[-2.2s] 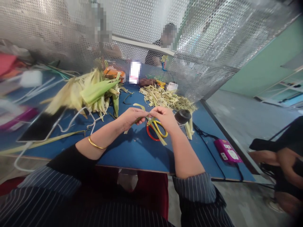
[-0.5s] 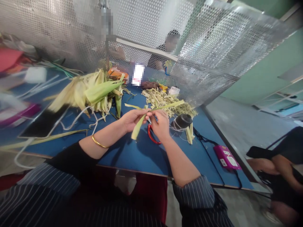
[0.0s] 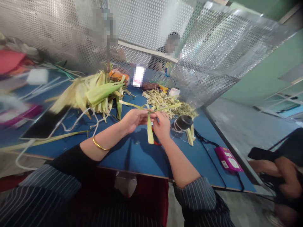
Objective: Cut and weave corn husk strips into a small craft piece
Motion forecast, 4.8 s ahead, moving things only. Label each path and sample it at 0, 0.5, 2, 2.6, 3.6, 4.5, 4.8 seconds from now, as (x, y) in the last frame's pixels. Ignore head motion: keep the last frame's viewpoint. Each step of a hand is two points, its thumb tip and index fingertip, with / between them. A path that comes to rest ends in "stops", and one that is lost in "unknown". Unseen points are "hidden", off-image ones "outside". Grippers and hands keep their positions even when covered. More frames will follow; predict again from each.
woven corn husk strip piece: (149, 112) (145, 114) (143, 115) (153, 130) (140, 114) (152, 116) (152, 116)
left hand: (148, 112)/(153, 112) (151, 115)/(152, 118) (148, 114)/(148, 116) (157, 133)/(152, 140) (142, 108)/(145, 110) (149, 119)/(150, 118) (152, 116)/(149, 118)
right hand: (154, 116)/(150, 116) (155, 113)/(154, 115) (156, 113)/(155, 112) (153, 114)/(153, 119) (142, 124)/(140, 119) (156, 115)/(157, 120) (155, 114)/(156, 119)

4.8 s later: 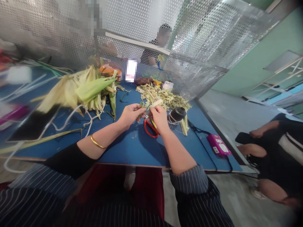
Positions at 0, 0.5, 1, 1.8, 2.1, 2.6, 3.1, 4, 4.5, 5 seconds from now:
woven corn husk strip piece: (147, 110) (139, 109) (147, 112) (143, 109) (144, 110) (146, 111) (145, 109) (145, 111) (145, 113) (148, 120)
left hand: (147, 109)/(144, 111) (142, 106)/(138, 108) (146, 112)/(147, 112) (142, 109)/(141, 109) (144, 111)/(143, 110) (146, 113)/(145, 109) (145, 112)/(143, 110) (146, 113)/(145, 111) (146, 115)/(145, 116) (147, 123)/(149, 124)
right hand: (150, 107)/(151, 112) (142, 115)/(139, 112) (150, 107)/(153, 112) (149, 112)/(146, 110) (149, 110)/(148, 110) (154, 102)/(152, 107) (151, 105)/(150, 110) (149, 111)/(151, 114) (148, 111)/(150, 110) (146, 114)/(150, 117)

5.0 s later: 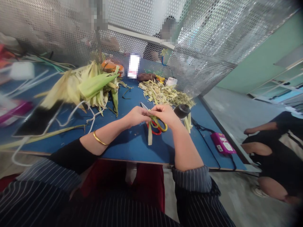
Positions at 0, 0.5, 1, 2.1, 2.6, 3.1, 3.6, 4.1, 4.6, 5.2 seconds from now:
woven corn husk strip piece: (151, 117) (152, 120) (152, 120) (142, 102) (137, 100) (142, 102) (144, 107) (149, 111) (149, 110) (150, 113)
left hand: (150, 120)/(153, 121) (152, 127)/(149, 129) (155, 123)/(150, 127) (147, 100)/(144, 103) (142, 96)/(140, 98) (145, 96)/(145, 103) (148, 103)/(146, 104) (152, 110)/(148, 113) (150, 106)/(149, 113) (153, 114)/(147, 119)
right hand: (150, 111)/(153, 114) (159, 99)/(158, 104) (155, 101)/(154, 104) (137, 111)/(139, 117) (133, 121)/(136, 127) (148, 106)/(149, 107) (150, 103)/(148, 110) (152, 103)/(152, 107) (158, 99)/(159, 102) (150, 106)/(150, 108)

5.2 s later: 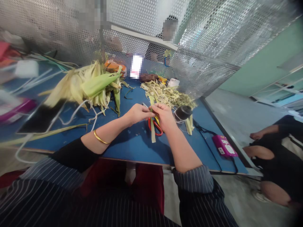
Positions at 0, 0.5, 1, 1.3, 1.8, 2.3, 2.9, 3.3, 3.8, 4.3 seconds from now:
woven corn husk strip piece: (152, 113) (154, 114) (153, 115) (153, 115) (151, 111) (151, 108) (148, 103) stops
left hand: (155, 115)/(149, 120) (156, 116)/(152, 121) (156, 117)/(151, 123) (157, 115)/(153, 120) (153, 106)/(152, 113) (152, 104)/(154, 109) (151, 104)/(152, 103) (148, 102)/(149, 102) (150, 104)/(145, 107) (149, 101)/(148, 106)
right hand: (152, 106)/(152, 109) (155, 104)/(155, 107) (154, 104)/(154, 108) (154, 104)/(155, 108) (155, 103)/(151, 106) (165, 100)/(164, 98) (145, 108)/(144, 112) (151, 108)/(152, 112) (152, 107)/(153, 113) (151, 106)/(149, 111)

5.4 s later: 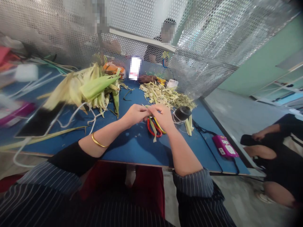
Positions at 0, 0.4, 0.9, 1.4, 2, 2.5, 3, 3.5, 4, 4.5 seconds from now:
woven corn husk strip piece: (150, 114) (151, 120) (147, 112) (144, 104) (147, 108) (150, 111) (144, 103) (143, 102) (146, 105) (143, 105)
left hand: (152, 112)/(148, 119) (153, 118)/(149, 123) (150, 109)/(150, 113) (148, 101)/(147, 107) (147, 101)/(149, 109) (154, 113)/(149, 118) (144, 100)/(144, 101) (141, 96)/(142, 97) (149, 104)/(148, 107) (145, 103)/(147, 105)
right hand: (150, 107)/(150, 112) (150, 108)/(151, 112) (152, 109)/(149, 110) (150, 108)/(149, 112) (155, 102)/(150, 109) (154, 104)/(154, 109) (149, 110)/(148, 112) (152, 108)/(150, 110) (152, 107)/(149, 108) (162, 99)/(154, 105)

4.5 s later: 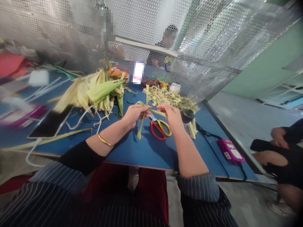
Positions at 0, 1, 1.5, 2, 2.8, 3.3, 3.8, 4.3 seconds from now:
woven corn husk strip piece: (147, 108) (147, 110) (154, 116) (156, 113) (150, 107) (151, 110) stops
left hand: (149, 106)/(150, 108) (150, 108)/(151, 111) (157, 117)/(154, 121) (152, 108)/(149, 107) (149, 105)/(148, 107) (152, 106)/(150, 112) (152, 109)/(152, 112) (151, 108)/(151, 109)
right hand: (165, 102)/(158, 108) (152, 112)/(151, 117) (157, 109)/(159, 114) (163, 106)/(162, 110) (155, 109)/(153, 108) (152, 111)/(152, 113) stops

